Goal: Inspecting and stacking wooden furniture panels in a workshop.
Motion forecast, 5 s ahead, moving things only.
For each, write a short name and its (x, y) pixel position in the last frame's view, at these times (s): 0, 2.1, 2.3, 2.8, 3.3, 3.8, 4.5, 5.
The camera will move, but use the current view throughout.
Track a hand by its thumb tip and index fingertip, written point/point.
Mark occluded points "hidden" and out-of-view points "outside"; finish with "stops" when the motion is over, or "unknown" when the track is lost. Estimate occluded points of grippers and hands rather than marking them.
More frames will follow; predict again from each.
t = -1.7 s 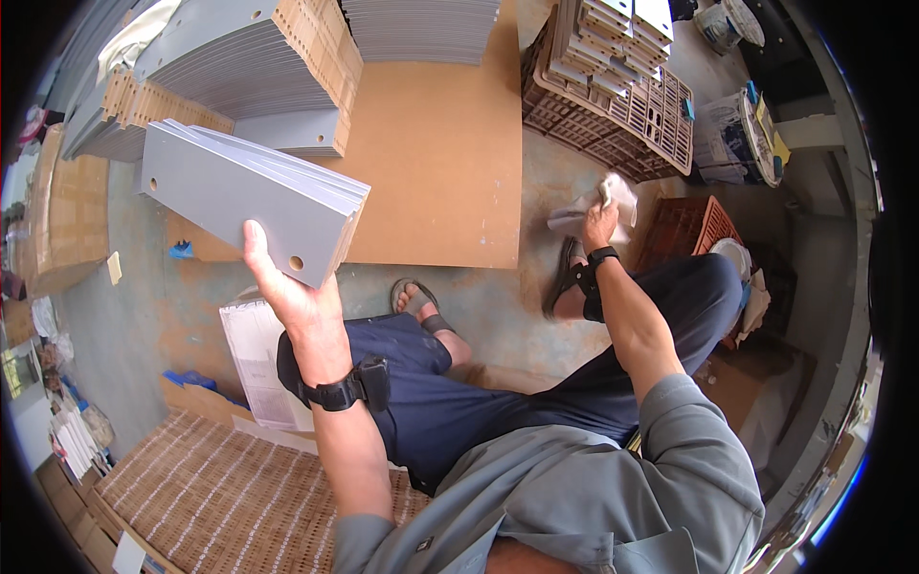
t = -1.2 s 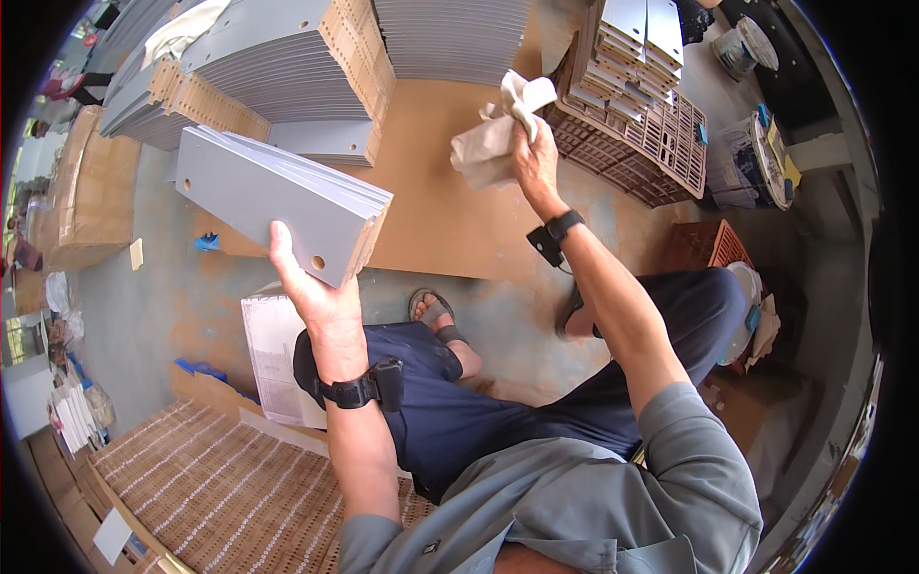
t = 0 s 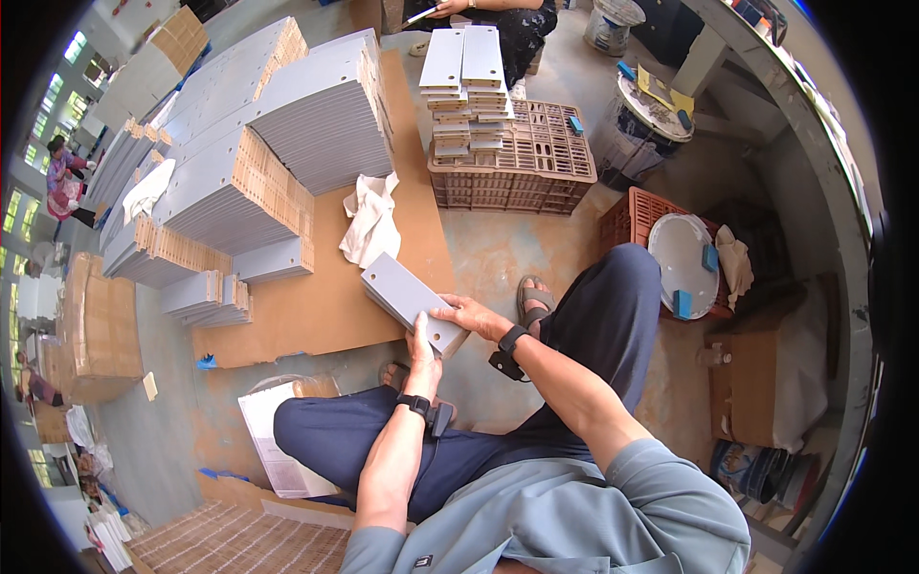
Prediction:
grey panel with holes: hidden (548, 179) (541, 181) (442, 242) stops
grey panel with holes: hidden (423, 292) (421, 298) (424, 298) (425, 297) (426, 284) (536, 148) (573, 139)
left hand: (421, 315)/(422, 313) (458, 305)/(451, 301) (438, 315)/(429, 310) (438, 324)/(408, 315) (437, 321)/(408, 313) (453, 304)/(417, 307) (564, 316)/(557, 295) (506, 340)/(498, 328)
right hand: (432, 311)/(432, 302) (548, 221)/(571, 187) (538, 223)/(559, 194) (458, 251)/(447, 251) (468, 269)/(469, 273) (457, 325)/(464, 316) (591, 190)/(571, 145) (578, 190)/(600, 155)

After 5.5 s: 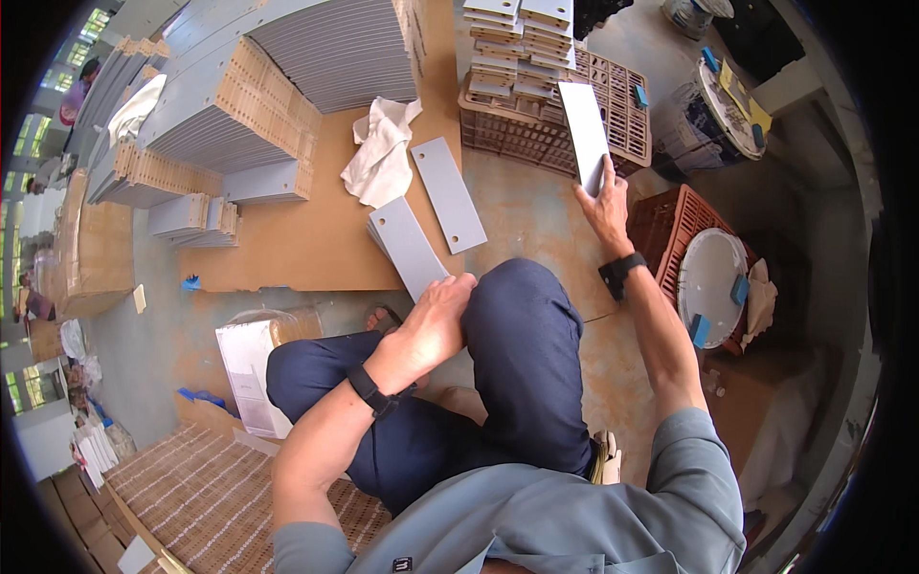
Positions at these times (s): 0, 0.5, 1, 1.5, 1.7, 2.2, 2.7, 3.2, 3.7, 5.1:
grey panel with holes: (586, 135) (441, 187) (440, 169) (440, 169) (440, 169) (440, 169) (440, 169) (440, 169) hidden hidden
grey panel with holes: (412, 250) (412, 250) (412, 250) (415, 236) (408, 235) (462, 204) (596, 143) (491, 166) (445, 173) (445, 173)
grey panel with holes: hidden hidden hidden hidden hidden (414, 244) (414, 244) (414, 244) (411, 238) (598, 142)
left hand: (472, 314)/(477, 294) (419, 323)/(414, 307) (428, 293)/(415, 270) (453, 264)/(421, 255) (440, 257)/(408, 255) (478, 230)/(459, 218) (485, 270)/(483, 251) (454, 303)/(461, 278) (439, 268)/(415, 259) (506, 253)/(492, 235)
right hand: (575, 192)/(607, 159) (449, 243)/(478, 192) (444, 227)/(453, 191) (446, 273)/(444, 258) (443, 265)/(440, 249) (483, 260)/(472, 229) (584, 181)/(623, 153) (494, 214)/(523, 168) (448, 258)/(443, 240) (589, 178)/(621, 149)

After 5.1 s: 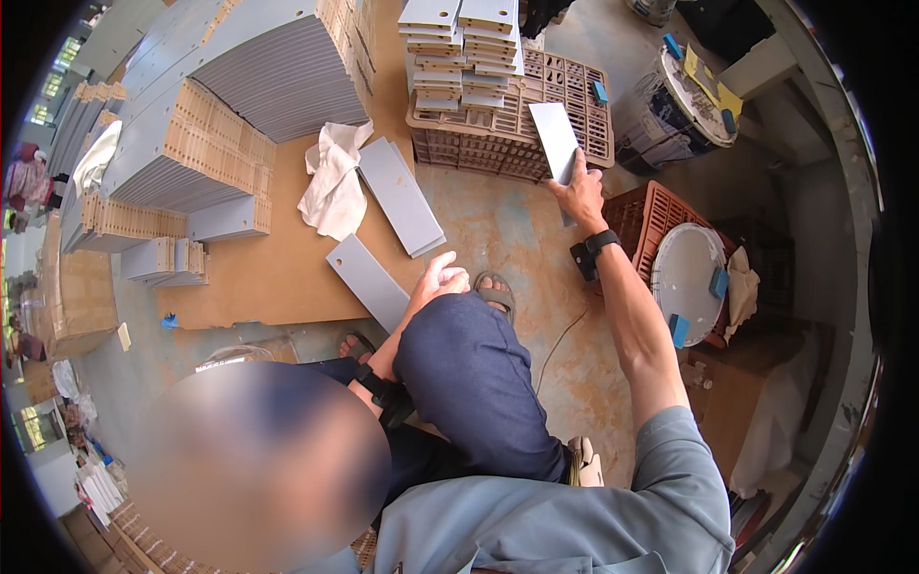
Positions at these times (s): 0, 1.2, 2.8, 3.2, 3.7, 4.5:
grey panel with holes: (557, 146) (399, 199) hidden hidden hidden hidden
grey panel with holes: (372, 281) (358, 283) (406, 187) (384, 206) stops
grey panel with holes: hidden hidden (378, 279) (347, 276) (467, 187) (510, 157)
grey panel with holes: hidden hidden hidden (332, 321) (332, 321) (364, 297)
left hand: (465, 276)/(451, 256) (405, 303)/(349, 300) (417, 291)/(361, 296) (386, 286)/(335, 290) (441, 258)/(412, 237) (402, 300)/(370, 307)
right hand: (551, 184)/(583, 151) (448, 251)/(448, 223) (438, 240)/(456, 186) (431, 251)/(436, 216) (476, 253)/(501, 206) (513, 219)/(549, 176)

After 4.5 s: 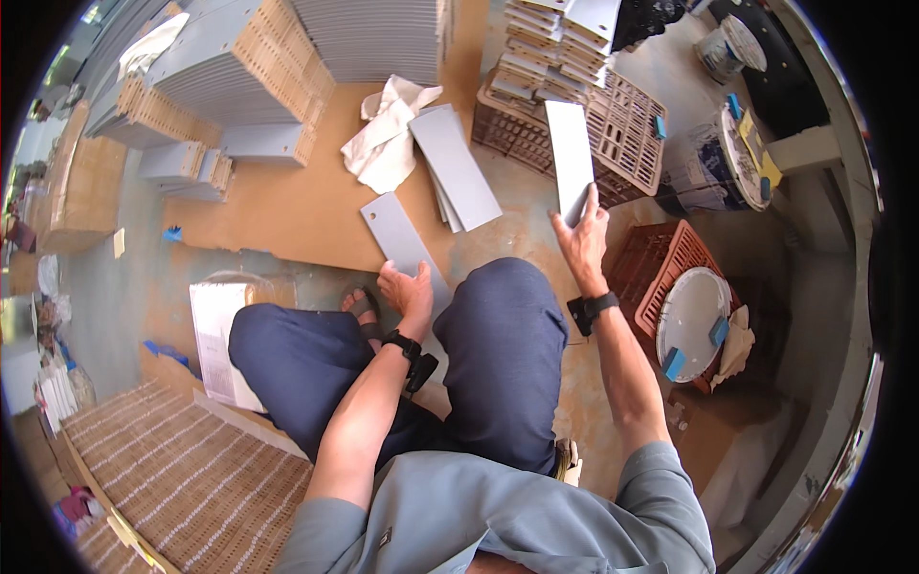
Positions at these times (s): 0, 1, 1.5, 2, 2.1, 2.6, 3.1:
grey panel with holes: (572, 158) (464, 165) (464, 165) (464, 165) (464, 165) hidden hidden
grey panel with holes: (402, 247) (511, 184) (622, 153) (539, 156) (495, 139) (431, 147) (421, 145)
left hand: (426, 264)/(391, 263) (497, 256)/(500, 252) (479, 277)/(478, 267) (441, 228)/(433, 229) (438, 211)/(428, 214) (458, 189)/(436, 193) (472, 183)/(446, 189)
right hand: (557, 216)/(601, 187) (516, 233)/(521, 210) (598, 185)/(637, 165) (527, 208)/(564, 170) (497, 199)/(529, 157) (473, 181)/(483, 178) (481, 182)/(480, 179)

